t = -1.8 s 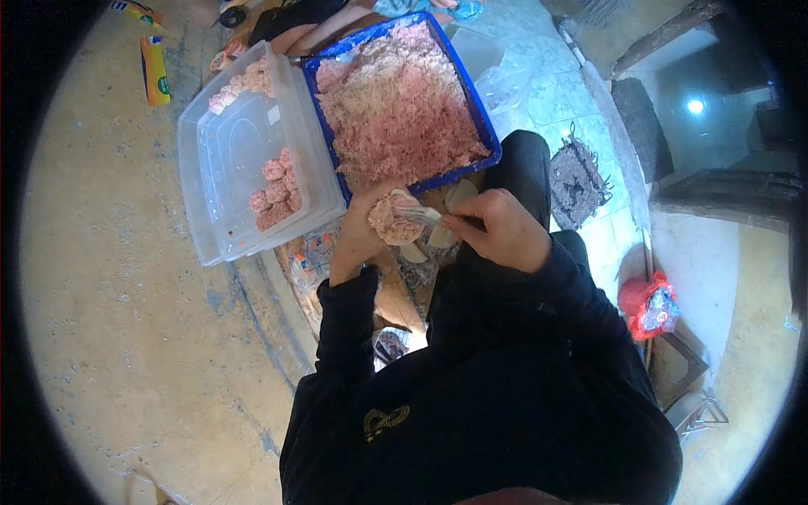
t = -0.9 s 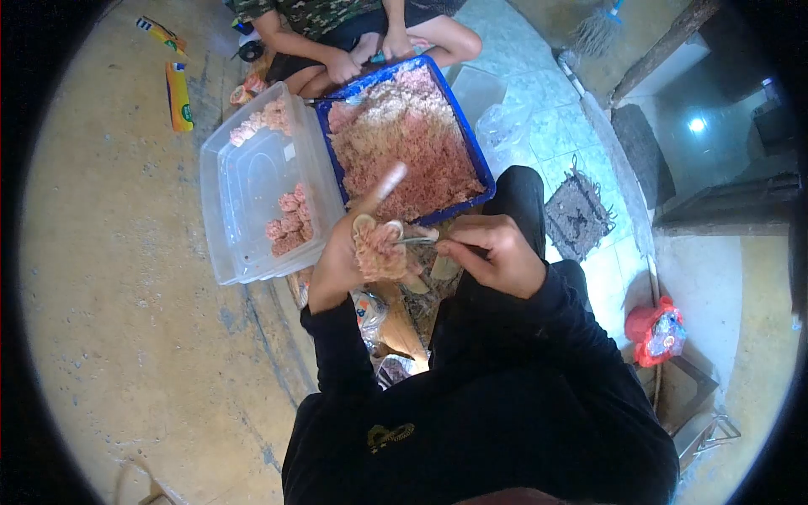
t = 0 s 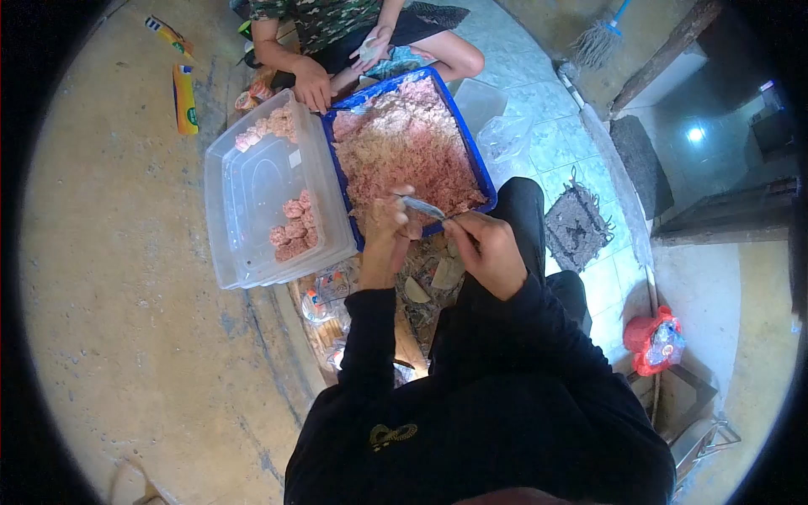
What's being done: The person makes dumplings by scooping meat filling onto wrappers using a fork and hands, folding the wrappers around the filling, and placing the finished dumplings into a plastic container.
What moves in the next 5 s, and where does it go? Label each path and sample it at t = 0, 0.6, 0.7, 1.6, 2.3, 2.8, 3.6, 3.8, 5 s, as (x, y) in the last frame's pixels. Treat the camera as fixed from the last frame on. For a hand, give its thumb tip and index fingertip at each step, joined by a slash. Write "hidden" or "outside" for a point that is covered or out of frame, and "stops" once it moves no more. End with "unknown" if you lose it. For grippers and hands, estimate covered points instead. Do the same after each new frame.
metal fork: (437, 213) (429, 227) (449, 218) (446, 222) (440, 233) (468, 207) (454, 245) (459, 240) (529, 251)
round wrapper with meat filling: (389, 215) (396, 213) (390, 213) (414, 219) (410, 226) (431, 225) (424, 239) (426, 237) (260, 207)
left hand: (412, 217)/(413, 187) (428, 246)/(429, 197) (422, 231)/(419, 203) (445, 222)/(427, 217) (444, 225)/(416, 229) (454, 243)/(448, 206) (462, 257)/(451, 242) (467, 259)/(457, 233) (263, 222)/(264, 193)
right hand: (449, 231)/(454, 233) (447, 239)/(447, 235) (466, 229)/(470, 227) (456, 231)/(482, 242) (450, 241)/(463, 242) (483, 214)/(496, 222) (473, 251)/(484, 254) (476, 250)/(491, 251) (542, 260)/(544, 271)

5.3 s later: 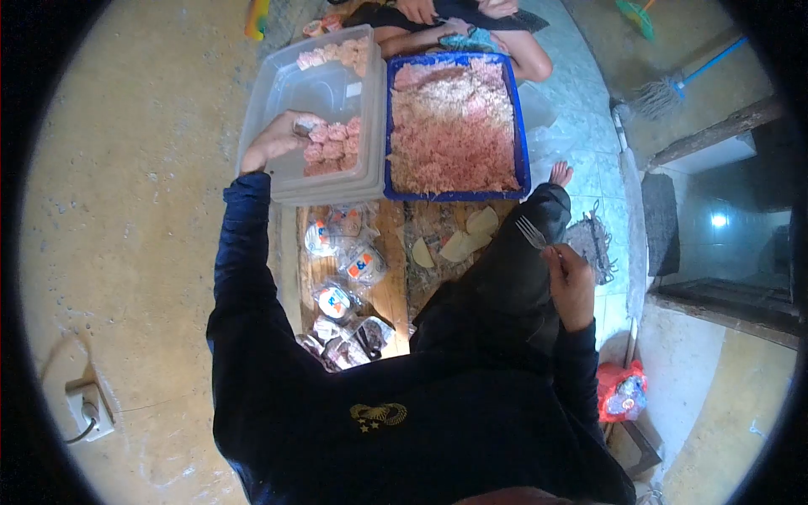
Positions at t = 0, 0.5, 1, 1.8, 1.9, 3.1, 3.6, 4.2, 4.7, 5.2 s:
metal fork: (540, 242) (494, 181) (485, 177) (465, 169) (461, 175) (446, 219) (452, 214) (444, 206) (462, 172) (470, 186)
round wrapper with meat filling: hidden hidden (453, 241) (437, 176) (452, 166) (423, 220) (426, 217) (421, 192) (399, 209) (420, 183)
left hand: (308, 145)/(325, 126) (440, 249)/(448, 237) (441, 245)/(442, 241) (420, 169)/(432, 166) (437, 161)/(447, 155) (412, 210)/(424, 209) (424, 202)/(440, 197) (407, 178)/(427, 168) (384, 200)/(397, 187) (407, 167)/(425, 157)
right hand: (549, 250)/(550, 256) (502, 179)/(516, 178) (506, 184)/(512, 184) (476, 193)/(467, 171) (474, 208)/(466, 176) (467, 235)/(460, 223) (472, 216)/(474, 212) (456, 211)/(461, 212) (469, 167)/(476, 167) (479, 192)/(485, 192)

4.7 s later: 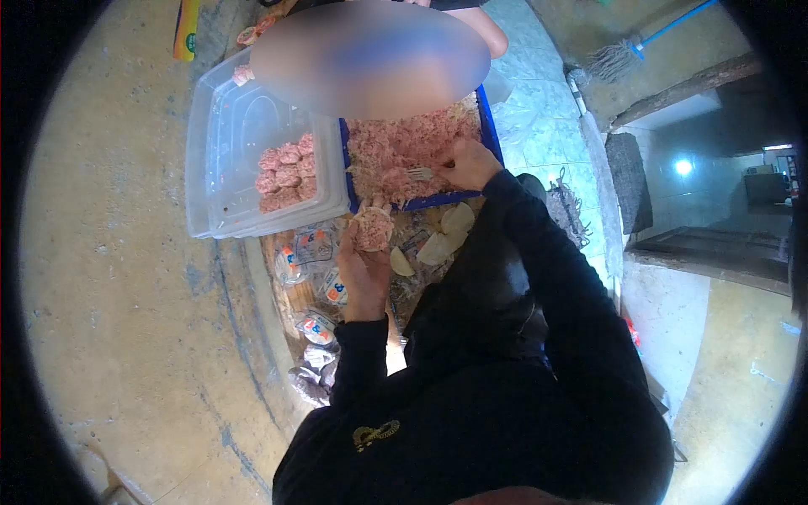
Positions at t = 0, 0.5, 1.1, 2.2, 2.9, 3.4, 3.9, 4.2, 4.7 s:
metal fork: (431, 173) (448, 196) (455, 220) (469, 202) (453, 194) (429, 227) (439, 212) (446, 203) (446, 211)
round wrapper with meat filling: (371, 229) (391, 198) (400, 214) (377, 190) (378, 184) (385, 214) (399, 200) (382, 194) (401, 203)
left hand: (353, 222)/(364, 203) (374, 184)/(392, 168) (426, 219)/(415, 203) (424, 209)/(411, 177) (417, 186)/(410, 170) (412, 230)/(426, 160) (457, 204)/(409, 166) (419, 207)/(408, 189) (417, 205)/(407, 183)
right hand: (438, 167)/(445, 165) (460, 202)/(465, 200) (473, 224)/(475, 223) (480, 225)/(482, 229) (466, 215)/(469, 217) (443, 247)/(450, 248) (448, 228)/(445, 221) (469, 215)/(471, 215) (464, 217)/(463, 225)

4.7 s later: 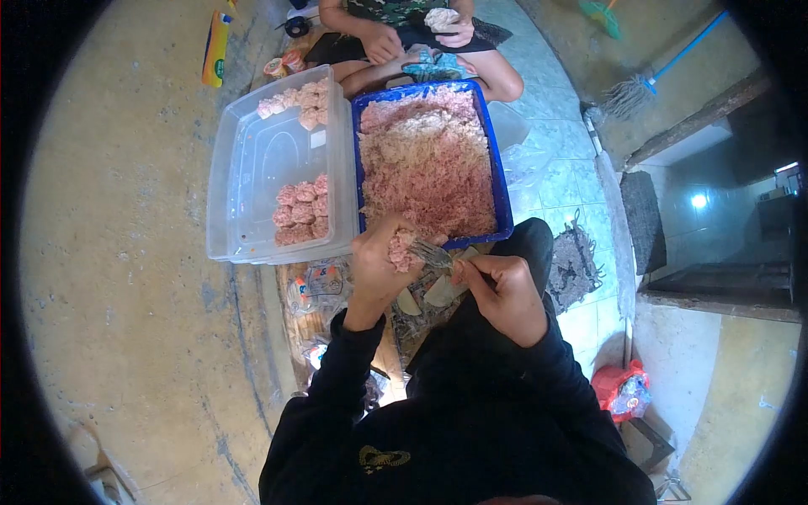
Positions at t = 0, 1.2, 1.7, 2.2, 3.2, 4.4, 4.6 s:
metal fork: (443, 259) (449, 253) (447, 262) (453, 259) (492, 214) (461, 231) (494, 202)
round wrapper with meat filling: (404, 249) (419, 248) (418, 254) (415, 260) (392, 228) (415, 241) (400, 238)
left hand: (419, 251)/(410, 230) (442, 257)/(435, 243) (440, 268)/(430, 253) (451, 280)/(439, 262) (425, 225)/(414, 216) (434, 226)/(427, 213) (435, 231)/(422, 226)
right hand: (459, 266)/(460, 273) (462, 265)/(473, 258) (464, 267)/(477, 268) (474, 262)/(481, 260) (517, 232)/(508, 215) (477, 256)/(471, 256) (518, 236)/(511, 219)

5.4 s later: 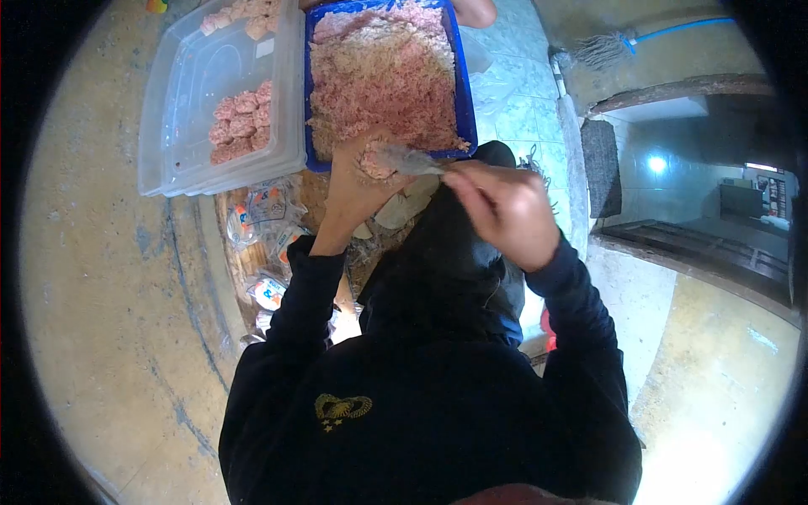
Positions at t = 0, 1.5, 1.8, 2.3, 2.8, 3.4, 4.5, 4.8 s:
metal fork: (424, 164) (460, 185) (449, 178) (501, 194) (470, 205) hidden hidden hidden
round wrapper with meat filling: (376, 162) (410, 170) (392, 165) (192, 129) (182, 162) (202, 162) stops
round wrapper with meat filling: hidden hidden hidden hidden hidden (403, 204) (378, 198) (383, 206)
left hand: (415, 171)/(399, 152) (450, 195)/(438, 176) (428, 176)/(426, 150) (204, 152)/(205, 110) (189, 175)/(205, 152) (389, 233)/(395, 209) (360, 197)/(364, 187) (366, 199)/(368, 197)
right hand: (454, 185)/(456, 173) (485, 206)/(493, 204) (481, 205)/(482, 199) (519, 213)/(512, 220) (489, 219)/(487, 217) (407, 85)/(413, 89) (393, 106)/(396, 104) (402, 103)/(401, 99)

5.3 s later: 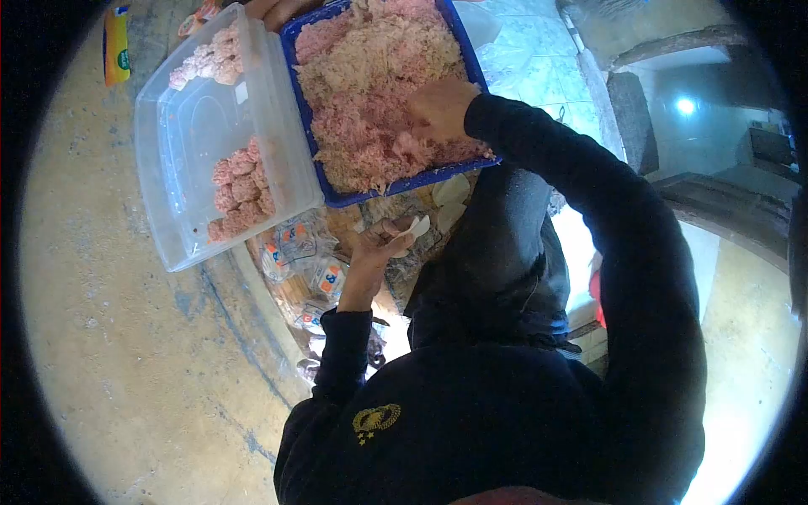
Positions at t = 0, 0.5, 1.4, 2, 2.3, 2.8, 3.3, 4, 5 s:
metal fork: hidden hidden (386, 162) (420, 150) (409, 158) (391, 170) (398, 210) (385, 222) (435, 223)
round wrapper with meat filling: (412, 232) (388, 232) (371, 190) (345, 184) (338, 219) (343, 197) (364, 211) (357, 211) (390, 235)
left hand: (409, 233)/(400, 237) (367, 228)/(370, 223) (332, 185)/(362, 157) (310, 185)/(331, 156) (304, 213)/(324, 186) (307, 196)/(327, 167) (325, 203)/(349, 172) (331, 217)/(352, 187) (436, 263)/(413, 210)
right hand: (421, 129)/(425, 116) (382, 129)/(370, 104) (427, 194)/(391, 159) (456, 177)/(434, 155) (392, 98)/(400, 96) (401, 180)/(406, 172) (417, 215)/(425, 216) (405, 228)/(417, 226) (448, 240)/(448, 240)

